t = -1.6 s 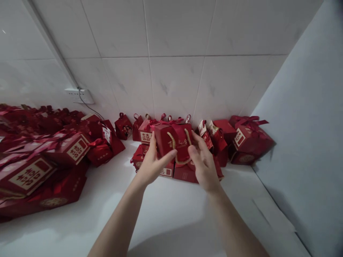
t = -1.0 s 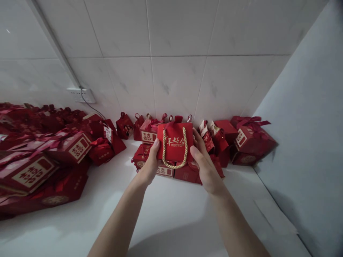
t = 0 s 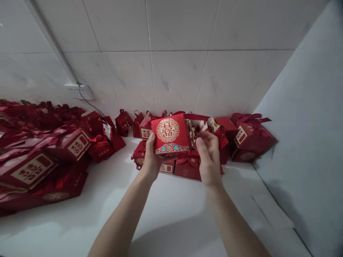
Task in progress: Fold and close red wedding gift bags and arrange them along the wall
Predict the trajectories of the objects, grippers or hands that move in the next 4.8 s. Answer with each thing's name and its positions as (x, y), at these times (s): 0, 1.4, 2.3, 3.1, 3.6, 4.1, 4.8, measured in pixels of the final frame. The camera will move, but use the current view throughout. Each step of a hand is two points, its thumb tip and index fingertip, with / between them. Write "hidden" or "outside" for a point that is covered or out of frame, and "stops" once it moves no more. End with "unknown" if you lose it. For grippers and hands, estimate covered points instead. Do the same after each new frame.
red gift bag with gold lettering and rope handles: (170, 135) (190, 146) (194, 149) (182, 152) (172, 152) (172, 159) (166, 154)
left hand: (156, 133)/(167, 132) (175, 143)/(201, 159) (177, 148)/(192, 154) (168, 162)/(169, 133) (170, 176)/(172, 141) (168, 166)/(167, 141) (158, 158)/(160, 133)
right hand: (198, 140)/(198, 130) (214, 133)/(201, 137) (215, 137)/(200, 133) (199, 145)/(197, 124) (179, 165)/(187, 129) (184, 190)/(188, 136) (192, 179)/(187, 140)

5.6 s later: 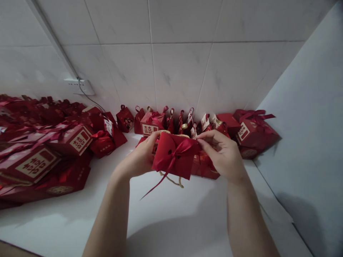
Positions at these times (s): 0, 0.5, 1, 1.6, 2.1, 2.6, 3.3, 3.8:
red gift bag with gold lettering and rope handles: (174, 155) (170, 144) (165, 148) (165, 157) (162, 149) (164, 164) (169, 160) (157, 189)
left hand: (169, 162)/(169, 138) (160, 153)/(157, 130) (159, 162)/(158, 133) (159, 165)/(165, 140) (155, 159)/(157, 131) (159, 169)/(166, 141) (163, 146)/(157, 148) (146, 175)/(145, 161)
right hand: (199, 142)/(197, 140) (172, 159)/(178, 155) (193, 153)/(182, 153) (199, 142)/(193, 129) (197, 148)/(193, 149) (197, 145)/(187, 134) (173, 160)/(182, 136) (166, 213)/(159, 176)

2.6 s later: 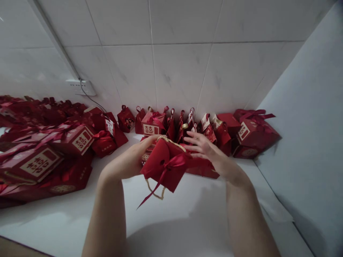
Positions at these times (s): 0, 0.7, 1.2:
red gift bag with gold lettering and rope handles: (165, 163) (170, 159) (158, 187)
left hand: (160, 168)/(167, 141) (163, 146)/(158, 148) (147, 174)/(146, 160)
right hand: (197, 144)/(187, 134) (174, 159)/(182, 135) (167, 210)/(160, 175)

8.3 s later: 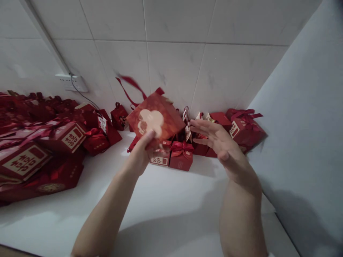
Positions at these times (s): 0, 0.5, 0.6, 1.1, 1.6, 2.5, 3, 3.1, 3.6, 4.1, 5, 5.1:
orange-red gift bag with cream flower label: (156, 121) (166, 125) (172, 132) (175, 136) (179, 134) (175, 131) (169, 140) (169, 140) (165, 144) (166, 146) (163, 142) (165, 146)
left hand: (153, 130)/(163, 128) (158, 132)/(170, 139) (164, 138)/(169, 135) (169, 143)/(172, 139) (164, 162)/(167, 130) (164, 148)/(159, 155) (146, 133)/(151, 125) (153, 138)/(151, 125) (145, 136)/(140, 136) (152, 136)/(154, 129) (167, 151)/(157, 124) (169, 155)/(163, 130)
right hand: (219, 151)/(198, 122) (194, 138)/(194, 118) (190, 140)/(192, 119) (182, 148)/(198, 114) unknown

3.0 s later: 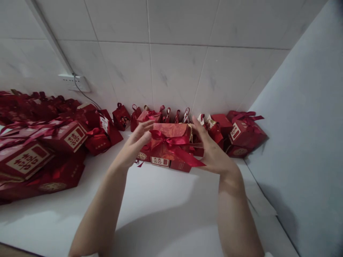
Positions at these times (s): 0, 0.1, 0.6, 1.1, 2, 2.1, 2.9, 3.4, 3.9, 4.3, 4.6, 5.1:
orange-red gift bag with cream flower label: (171, 141) (172, 141) (168, 144) (169, 147) (166, 142) (168, 147) (168, 153) (164, 165) (165, 156) (169, 149) (170, 154) (166, 155)
left hand: (149, 133)/(154, 125) (156, 138)/(154, 125) (148, 136)/(144, 136) (155, 137)/(157, 129) (170, 151)/(160, 125) (172, 156)/(166, 131) (170, 160)/(168, 141) (167, 164)/(171, 148) (166, 162)/(168, 135) (167, 168)/(162, 121) (167, 172)/(167, 126) (161, 137)/(168, 139)
right hand: (184, 162)/(195, 117) (183, 163)/(193, 117) (184, 168)/(191, 119) (184, 165)/(188, 122) (179, 143)/(184, 146) (180, 143)/(184, 146) (166, 157)/(157, 156) (176, 152)/(163, 142) (191, 140)/(185, 126) (184, 148)/(181, 129) (185, 143)/(181, 135) (177, 177)/(178, 127)

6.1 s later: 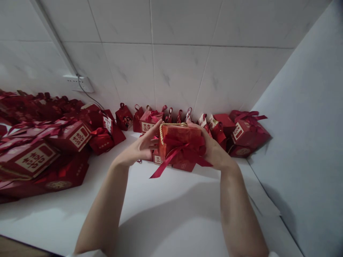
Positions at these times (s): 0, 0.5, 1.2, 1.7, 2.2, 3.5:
orange-red gift bag with cream flower label: (181, 145) (181, 138) (174, 131) (173, 133) (171, 130) (175, 137)
left hand: (153, 151)/(163, 122) (170, 154)/(170, 131) (168, 136)/(162, 125) (160, 131)/(167, 130) (156, 127)/(163, 129) (161, 134)/(171, 141)
right hand: (187, 154)/(189, 123) (194, 141)/(188, 124) (185, 143)/(184, 126) (191, 137)/(190, 122) (190, 138)/(192, 121) (196, 129)/(180, 134)

